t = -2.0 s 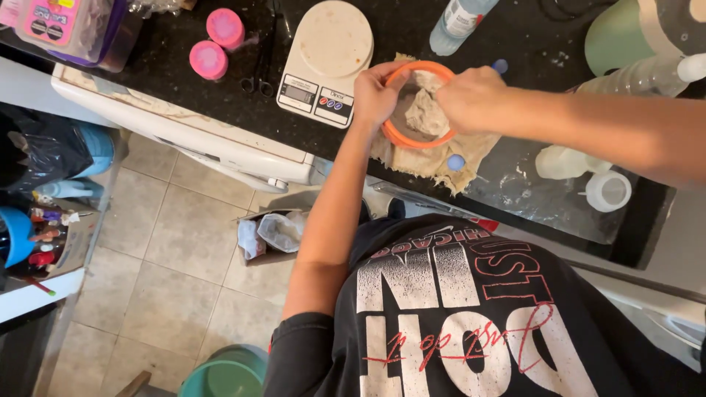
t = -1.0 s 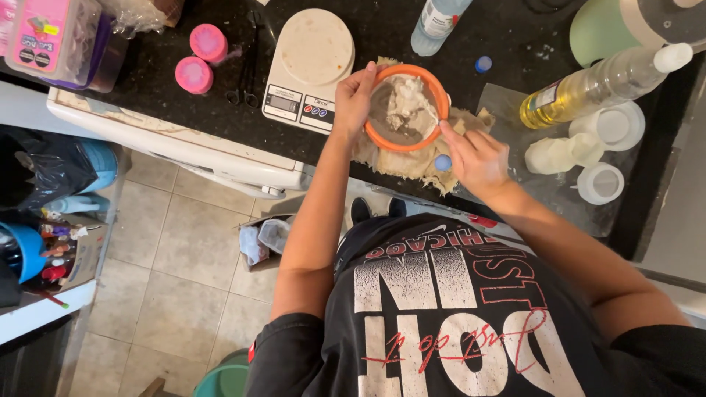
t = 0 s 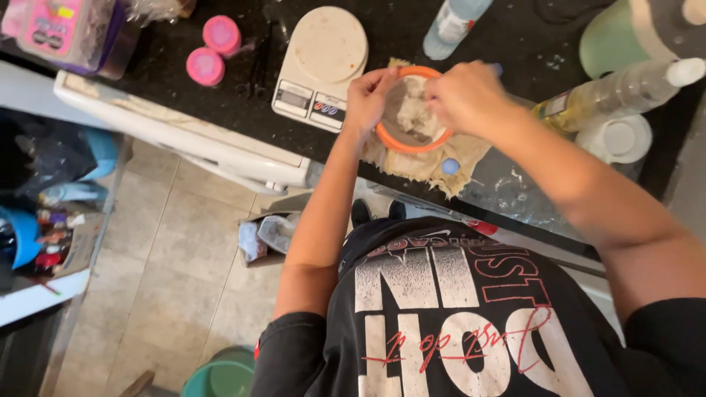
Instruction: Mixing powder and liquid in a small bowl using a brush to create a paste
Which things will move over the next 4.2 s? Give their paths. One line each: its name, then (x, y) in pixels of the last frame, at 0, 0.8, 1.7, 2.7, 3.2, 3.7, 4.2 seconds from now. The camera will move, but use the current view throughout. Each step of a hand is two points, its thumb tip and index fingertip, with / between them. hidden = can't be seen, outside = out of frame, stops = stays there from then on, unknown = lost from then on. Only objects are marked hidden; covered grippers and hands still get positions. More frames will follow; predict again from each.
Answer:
small orange-rimmed bowl: (415, 109) (412, 111) (413, 109) (413, 109) (416, 114) (415, 107) (414, 95)
blue-handled mixing utensil: hidden hidden hidden hidden (455, 124) (435, 127) (454, 95)
left hand: (394, 69)/(401, 71) (393, 69)/(397, 71) (399, 72)/(398, 66) (398, 72)/(398, 68) (411, 75)/(412, 63) (447, 85)/(456, 79) (359, 96)/(358, 96)
right hand: (432, 99)/(430, 106) (435, 121)/(438, 119) (450, 109)/(456, 113) (437, 128)/(441, 129) (461, 129)/(460, 124) (435, 130)/(434, 123) (443, 94)/(443, 90)

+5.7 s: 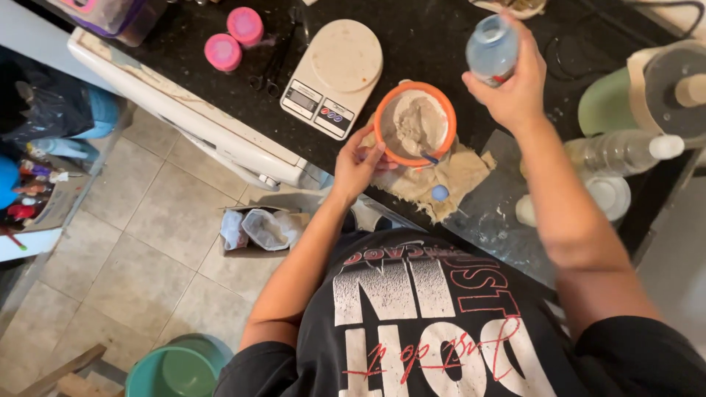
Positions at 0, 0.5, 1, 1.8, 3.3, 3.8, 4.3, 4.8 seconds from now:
blue-handled mixing utensil: (427, 156) (427, 156) (427, 156) (427, 156) (434, 106) (442, 115) (447, 135) (437, 113)
light blue plastic water bottle: (493, 52) (503, 96) (504, 96) (494, 51) (484, 58) stops
left hand: (383, 145)/(378, 126) (383, 145)/(377, 126) (383, 144)/(379, 126) (380, 144)/(377, 126) (390, 93)/(397, 88) stops
right hand: (466, 74)/(504, 18) (490, 112)/(476, 69) (492, 112)/(470, 73) (464, 61)/(503, 25) (423, 106)/(427, 102) (434, 111)/(437, 110) (444, 124)/(445, 129) (430, 111)/(433, 112)

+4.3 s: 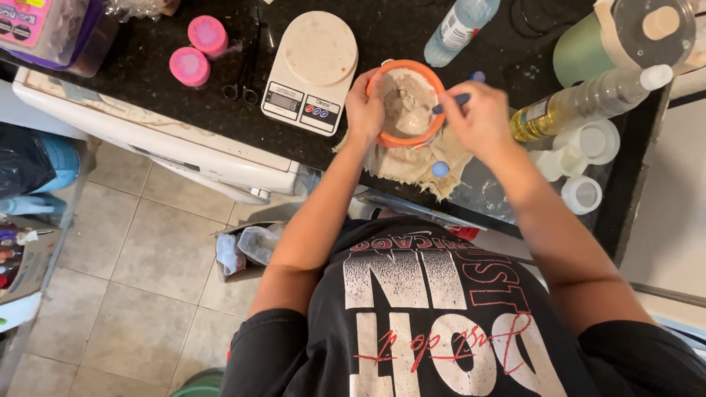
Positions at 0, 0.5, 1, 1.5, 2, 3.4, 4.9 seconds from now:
blue-handled mixing utensil: (443, 106) (429, 85) (445, 94) (416, 76) (427, 76) (425, 84) (441, 110)
right hand: (440, 94)/(441, 100) (423, 84)/(425, 85) (440, 103)/(434, 90) (414, 88)/(406, 78) (422, 73)/(424, 77) (416, 84)/(416, 84) (452, 88)/(448, 109)

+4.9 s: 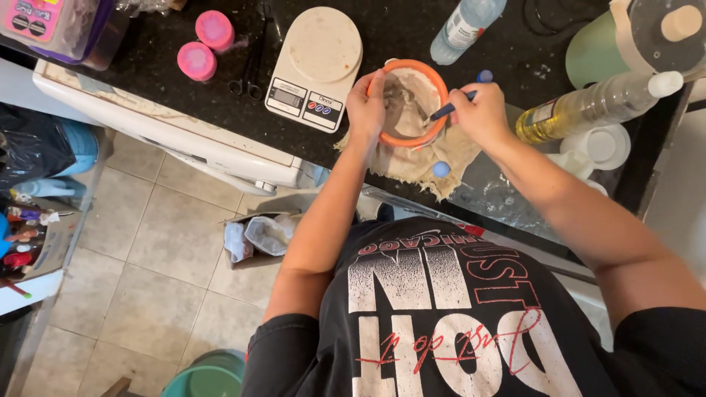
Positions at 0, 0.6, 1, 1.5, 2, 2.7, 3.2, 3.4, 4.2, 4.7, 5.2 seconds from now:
blue-handled mixing utensil: (441, 112) (439, 114) (423, 100) (438, 105) (445, 107) (432, 118) (424, 125) (434, 118) (412, 122) (426, 121) (441, 117)
left hand: (378, 72)/(386, 73) (374, 71)/(384, 92) (377, 71)/(387, 76) (376, 71)/(387, 75) (372, 70)/(377, 97) (377, 72)/(384, 74) (378, 70)/(386, 77) (376, 69)/(387, 80) (380, 72)/(383, 73) (370, 68)/(385, 76) (367, 104)/(370, 101)
right hand: (453, 92)/(448, 112) (457, 109)/(446, 109) (416, 107)/(417, 100) (441, 87)/(437, 100) (465, 100)/(452, 101) (427, 110)/(429, 121) (424, 123)/(432, 124) (431, 117)/(437, 117) (428, 121)/(428, 129) (429, 118)/(444, 85) (438, 30)/outside

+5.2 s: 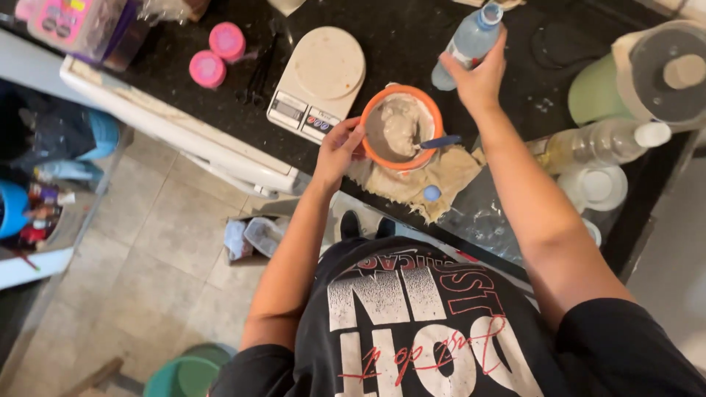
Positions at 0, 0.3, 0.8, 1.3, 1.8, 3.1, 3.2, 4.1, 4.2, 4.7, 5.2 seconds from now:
light blue plastic water bottle: (468, 46) (460, 57) (479, 88) (477, 88) (470, 51) (460, 56) stops
left hand: (362, 125)/(368, 121) (365, 125)/(370, 121) (362, 127)/(370, 120) (362, 127)/(370, 120) (362, 126)/(371, 118) (374, 103)/(380, 93) (374, 102)/(380, 93) (374, 104)/(377, 92) (377, 106)/(376, 89) (374, 103)/(375, 90) (374, 101)/(377, 90)
right hand: (440, 58)/(491, 19) (450, 70)/(470, 22) (472, 98)/(447, 62) (471, 101)/(446, 60) (448, 72)/(485, 16) (457, 118)/(444, 117) (443, 111)/(435, 114) (421, 111)/(419, 116) (425, 114)/(421, 123) (414, 145)/(422, 147) (428, 118)/(436, 120)

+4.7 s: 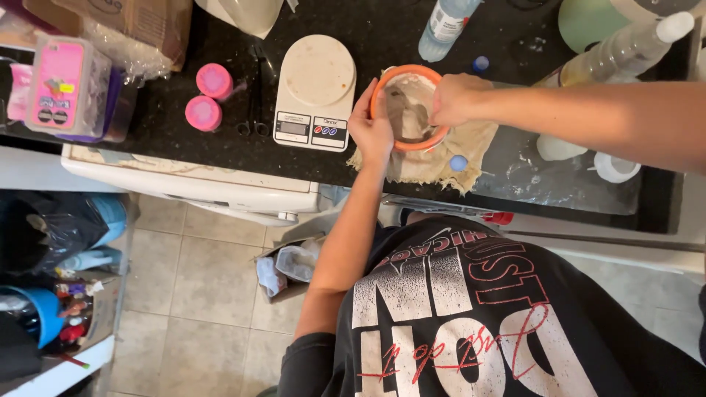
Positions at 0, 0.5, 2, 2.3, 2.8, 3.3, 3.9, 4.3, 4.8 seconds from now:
right hand: (430, 122)/(438, 122) (436, 92)/(443, 91) (417, 125)/(438, 121) (420, 123)/(432, 126) (433, 106)/(438, 107) (433, 90)/(433, 92) (449, 90)/(446, 97) (436, 94)/(436, 102) (454, 101)/(452, 108)

